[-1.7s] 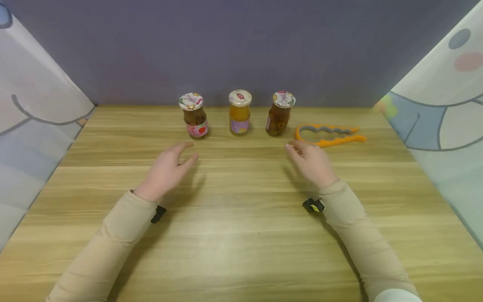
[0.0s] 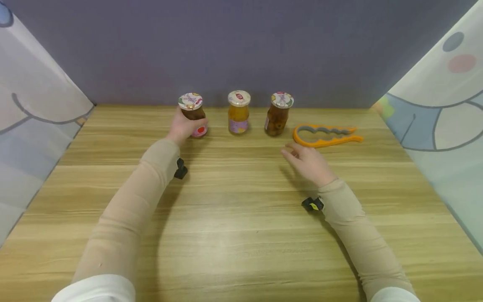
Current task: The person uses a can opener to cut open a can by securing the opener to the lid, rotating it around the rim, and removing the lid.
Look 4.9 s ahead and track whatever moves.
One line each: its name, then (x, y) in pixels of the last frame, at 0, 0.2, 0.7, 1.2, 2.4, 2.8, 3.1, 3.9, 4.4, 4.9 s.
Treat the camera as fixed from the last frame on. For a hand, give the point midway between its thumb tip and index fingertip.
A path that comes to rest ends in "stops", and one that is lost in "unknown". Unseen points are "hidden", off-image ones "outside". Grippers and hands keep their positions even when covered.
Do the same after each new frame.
glass jar of brown fruit with pink and red label: (195, 121) (195, 121) (194, 120) (191, 116) (233, 150) (236, 153) stops
white jar lid with colorful fruit print: (190, 102) (191, 102) (190, 102) (184, 96) (232, 131) (235, 134) stops
left hand: (194, 110) (196, 113) (196, 117) (195, 113) (239, 150) stops
right hand: (285, 147) (286, 148) (287, 147) (288, 147) (290, 145) (289, 146) (289, 147) (306, 126) (320, 123) (327, 130)

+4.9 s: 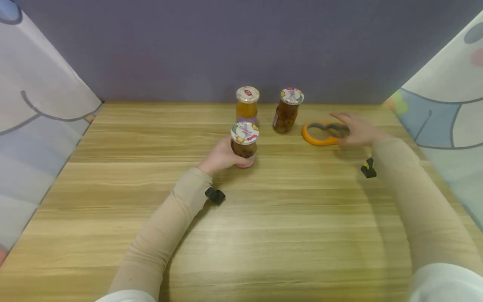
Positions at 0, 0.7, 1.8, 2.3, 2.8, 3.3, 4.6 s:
orange and gray jar opener: (334, 133) (333, 133) (335, 135) (339, 131) (341, 135) (327, 138) (292, 132)
right hand: (338, 127) (342, 130) (346, 137) (355, 137) (350, 145) (334, 145) (304, 142)

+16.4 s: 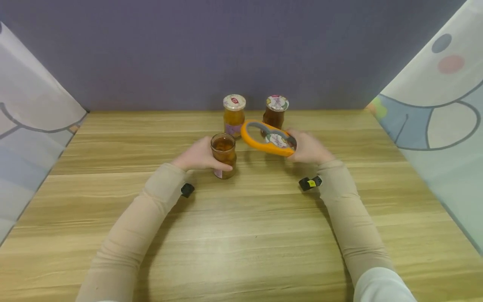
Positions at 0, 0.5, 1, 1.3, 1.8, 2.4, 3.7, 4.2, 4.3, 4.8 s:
glass jar of brown fruit with pink and red label: (223, 158) (204, 138) (193, 130) (194, 127) (194, 124) stops
white jar lid with colorful fruit print: (278, 141) (277, 143) (276, 145) (275, 146) (275, 146) (275, 147) (275, 147) (275, 144) (274, 144) (265, 141)
orange and gray jar opener: (275, 141) (275, 142) (273, 145) (273, 146) (273, 146) (273, 147) (273, 147) (273, 144) (272, 143) (263, 141)
left hand: (230, 160) (210, 136) (198, 125) (198, 122) (196, 118) (198, 117) (181, 119) (181, 122) (182, 122) (217, 135)
right hand: (287, 147) (286, 149) (286, 152) (285, 153) (285, 153) (285, 153) (285, 151) (285, 149) (284, 149) (275, 147)

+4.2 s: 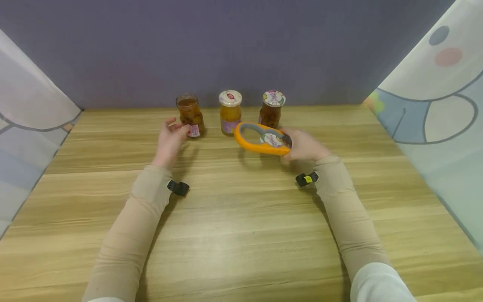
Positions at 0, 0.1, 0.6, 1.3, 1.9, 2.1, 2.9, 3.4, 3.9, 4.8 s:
white jar lid with colorful fruit print: (272, 140) (271, 140) (262, 137) (247, 146) (244, 149) (244, 149) (244, 151) (241, 152) (237, 149) (207, 133)
orange and gray jar opener: (269, 140) (269, 139) (260, 137) (244, 145) (242, 150) (242, 150) (241, 152) (241, 153) (246, 147) (261, 137)
left hand: (177, 119) (178, 120) (213, 132) (238, 141) (234, 144) (236, 143) (236, 146) (237, 149) (229, 148) (203, 127)
right hand: (282, 145) (281, 145) (272, 143) (253, 147) (249, 150) (247, 150) (245, 151) (248, 149) (250, 145) (268, 139)

